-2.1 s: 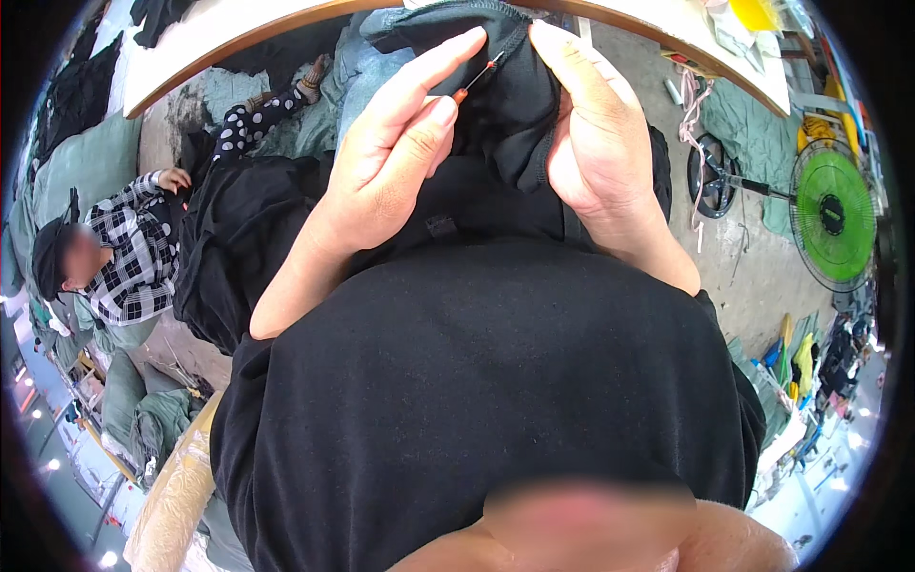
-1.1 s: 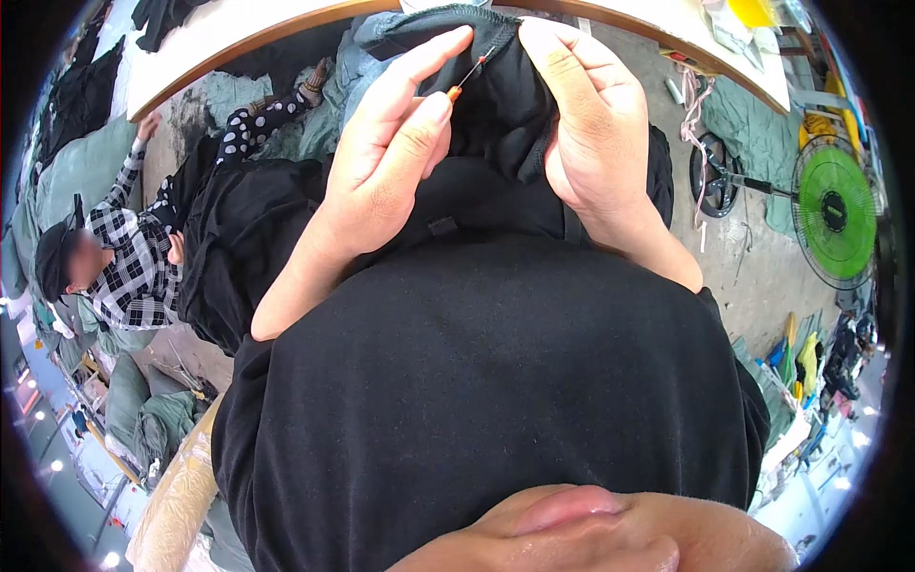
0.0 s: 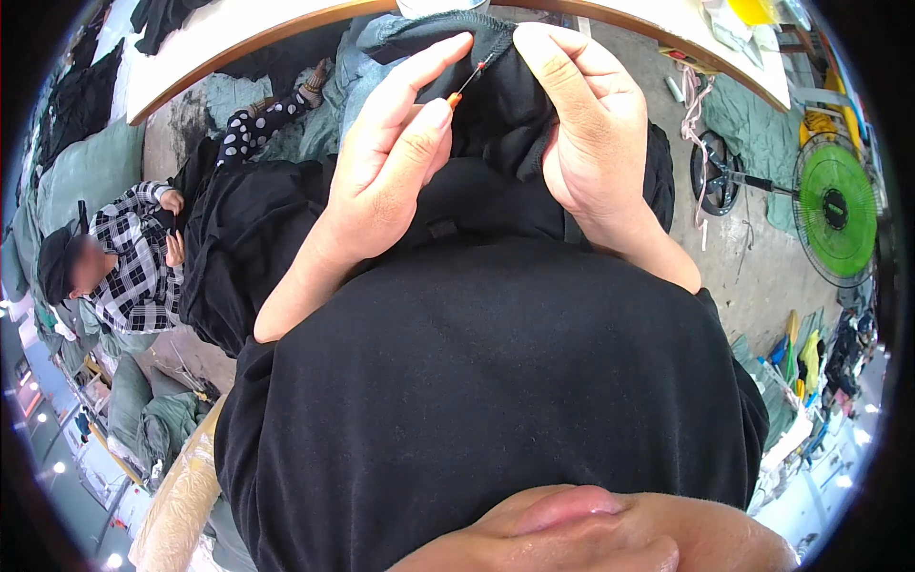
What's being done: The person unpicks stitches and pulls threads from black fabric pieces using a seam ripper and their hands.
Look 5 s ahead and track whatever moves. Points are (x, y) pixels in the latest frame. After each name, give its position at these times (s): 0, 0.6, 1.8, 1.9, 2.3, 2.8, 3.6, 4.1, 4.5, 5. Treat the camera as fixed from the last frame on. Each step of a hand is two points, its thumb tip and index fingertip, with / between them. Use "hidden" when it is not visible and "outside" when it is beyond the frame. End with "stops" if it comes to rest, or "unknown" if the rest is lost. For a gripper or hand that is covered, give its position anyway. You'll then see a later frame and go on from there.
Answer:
orange seam ripper: (453, 100) (453, 99) (450, 101) (449, 103) (444, 107) (445, 98) (447, 104) (443, 96) (411, 95) (401, 81)
black fabric piece: (497, 100) (497, 101) (493, 107) (492, 109) (488, 114) (481, 125) (487, 118) (481, 117) (482, 142) (500, 116)
left hand: (442, 113)/(461, 45) (435, 109)/(457, 38) (436, 114)/(456, 51) (436, 116)/(455, 51) (424, 115)/(447, 53) (419, 104)/(448, 57) (423, 110)/(450, 52) (422, 108)/(440, 58) (442, 115)/(449, 70) (373, 105)/(430, 111)
right hand: (539, 52)/(517, 29) (531, 51)/(510, 35) (518, 62)/(498, 44) (517, 62)/(496, 46) (517, 64)/(490, 51) (493, 76)/(466, 72) (511, 63)/(486, 54) (496, 67)/(468, 63) (481, 91)/(467, 87) (521, 78)/(522, 82)

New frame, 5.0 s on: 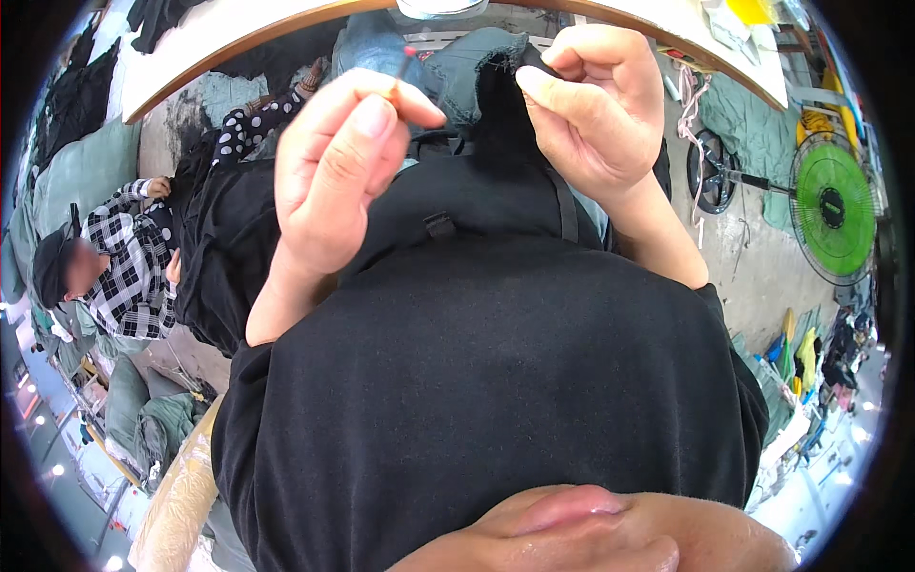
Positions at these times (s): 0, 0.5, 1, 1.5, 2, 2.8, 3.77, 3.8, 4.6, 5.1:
orange seam ripper: (400, 79) (467, 113) (457, 111) (462, 117) (462, 118) (464, 130) (386, 80) (376, 68) (194, 90) outside
black fabric piece: (500, 114) (499, 130) (494, 141) (496, 145) (497, 153) (499, 153) (472, 111) (469, 105) (476, 64) (460, 59)
left hand: (372, 103)/(431, 109) (449, 121)/(466, 157) (437, 116)/(456, 153) (441, 118)/(463, 161) (441, 118)/(465, 164) (442, 127)/(462, 101) (415, 75)/(428, 72) (419, 74)/(427, 81) (229, 59)/(249, 44) (385, 8)/(389, 10)
right hand: (521, 76)/(523, 80) (503, 103)/(508, 90) (501, 113)/(503, 102) (503, 114)/(490, 102) (499, 117)/(503, 112) (504, 138)/(516, 136) (487, 73)/(487, 63) (486, 62)/(483, 45) (506, 3)/(497, 4) outside/(508, 3)

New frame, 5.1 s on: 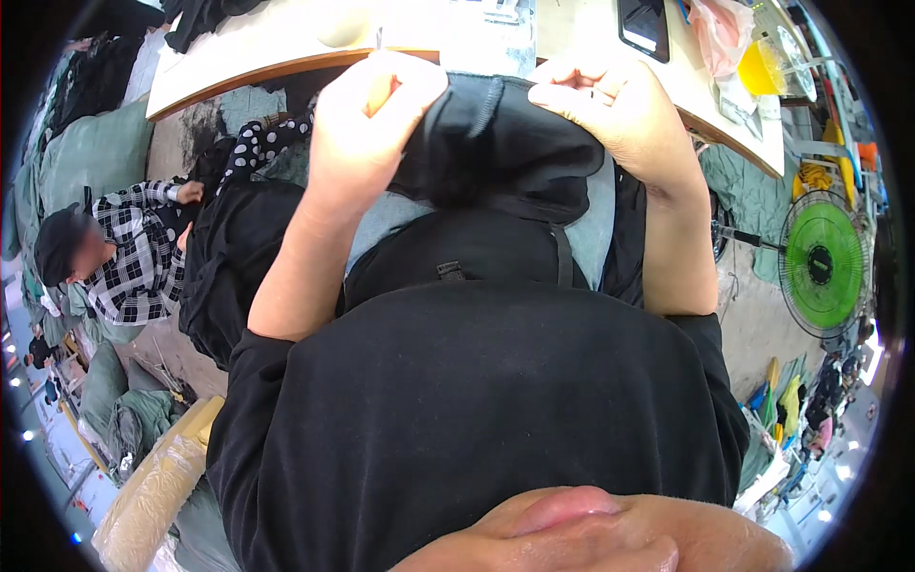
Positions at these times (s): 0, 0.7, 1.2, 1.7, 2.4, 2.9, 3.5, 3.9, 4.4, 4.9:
orange seam ripper: (380, 60) hidden hidden hidden (399, 151) (394, 154) (335, 125) (394, 238) (395, 260) (400, 253)
black fabric piece: (493, 146) (496, 113) (482, 106) (479, 102) (482, 117) (472, 116) (438, 129) (470, 152) (451, 166) (451, 167)
left hand: (433, 84)/(435, 85) (457, 8)/outside (440, 24)/outside (463, 131)/(456, 95) (452, 170)/(444, 129) (444, 161)/(425, 133) (382, 135)/(368, 132) (388, 257)/(394, 248) (387, 275)/(386, 265) (401, 269)/(395, 261)
right hand: (538, 93)/(542, 94) outside/(562, 10) (553, 7)/(569, 12) (498, 128)/(491, 117) (504, 160)/(506, 149) (469, 194)/(475, 192) (420, 221)/(430, 220) (411, 237)/(415, 234) stops

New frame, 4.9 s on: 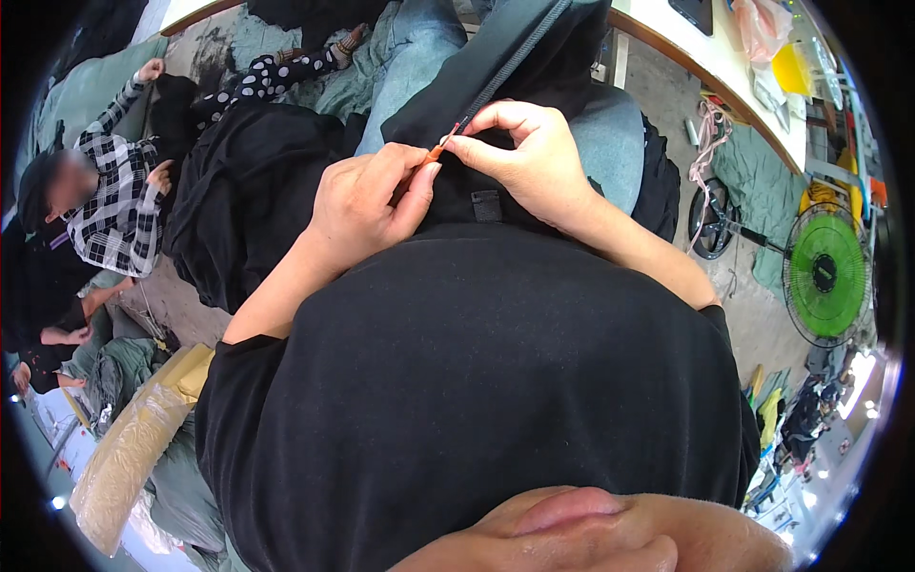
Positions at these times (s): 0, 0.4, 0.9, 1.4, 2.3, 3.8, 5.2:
orange seam ripper: (433, 153) (451, 134) (476, 69) (462, 119) (473, 107) (481, 95) (515, 55)
black fabric piece: (503, 69) (515, 59) (532, 50) (533, 51) (534, 49) (542, 37) (547, 16)
left hand: (431, 172)/(426, 161) (451, 150)/(448, 141) (474, 90)/(468, 82) (460, 134)/(455, 127) (468, 125)/(469, 117) (478, 114)/(474, 106) (506, 71)/(506, 63)

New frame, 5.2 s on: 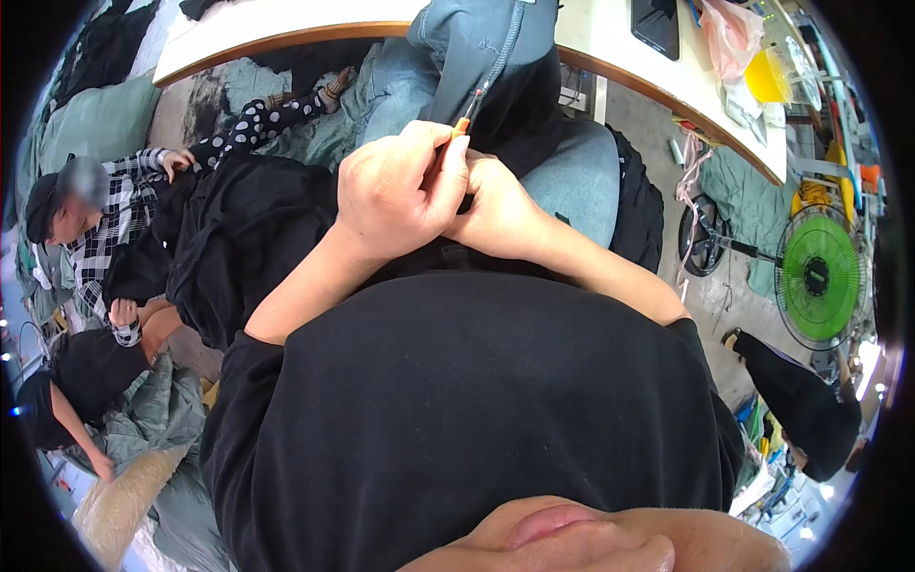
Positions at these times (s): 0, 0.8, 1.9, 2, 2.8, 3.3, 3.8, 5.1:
orange seam ripper: (460, 127) (471, 96) (471, 89) (475, 89) (491, 45) (490, 29) (443, 17) (387, 138)
black fabric piece: (497, 74) (506, 92) (502, 85) (503, 86) (508, 94) (501, 92) (494, 94) (511, 161)
left hand: (454, 144)/(452, 137) (471, 121)/(461, 116) (463, 110)/(457, 108) (466, 110)/(455, 112) (496, 58)/(470, 66) (488, 40)/(465, 45) (463, 55)/(465, 43) (437, 152)/(426, 150)
right hand: (423, 216)/(423, 194) (415, 210)/(412, 180) (400, 203)/(400, 179) (399, 205)/(396, 175) (400, 213)/(408, 200) (411, 220)/(423, 212) (439, 222)/(449, 211) (601, 132)/(601, 105)

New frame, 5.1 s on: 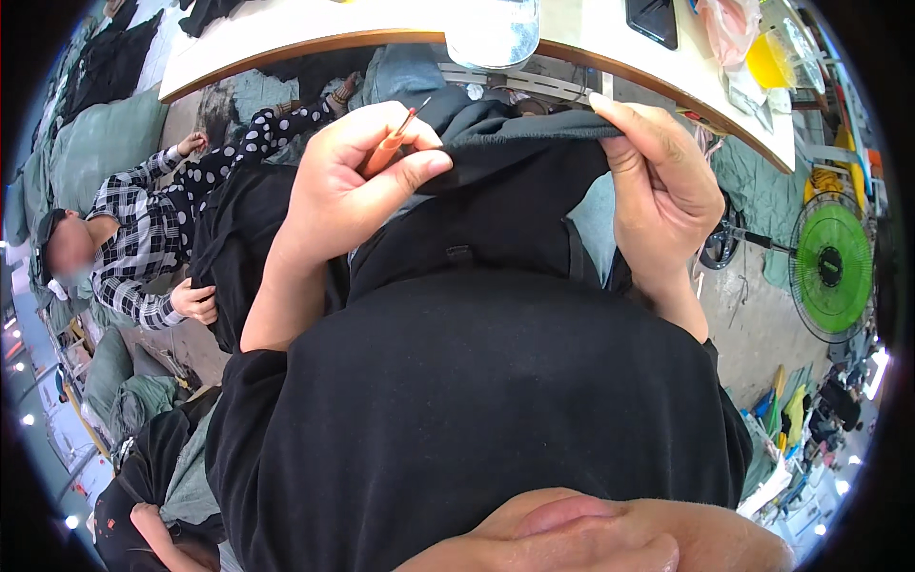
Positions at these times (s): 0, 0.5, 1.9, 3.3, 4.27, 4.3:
orange seam ripper: (387, 147) hidden (406, 109) (366, 114) (406, 224) (406, 224)
black fabric piece: (508, 164) (490, 92) (476, 90) (438, 109) (426, 121) (426, 121)
left hand: (436, 159)/(426, 157) outside (447, 108)/(438, 113) (373, 125)/(367, 111) (399, 235)/(400, 220) (399, 236)/(400, 221)
right hand: (596, 131)/(593, 105) (582, 52)/(582, 53) (463, 183)/(453, 158) (460, 163)/(463, 163) (431, 206)/(436, 200) (433, 207)/(437, 200)

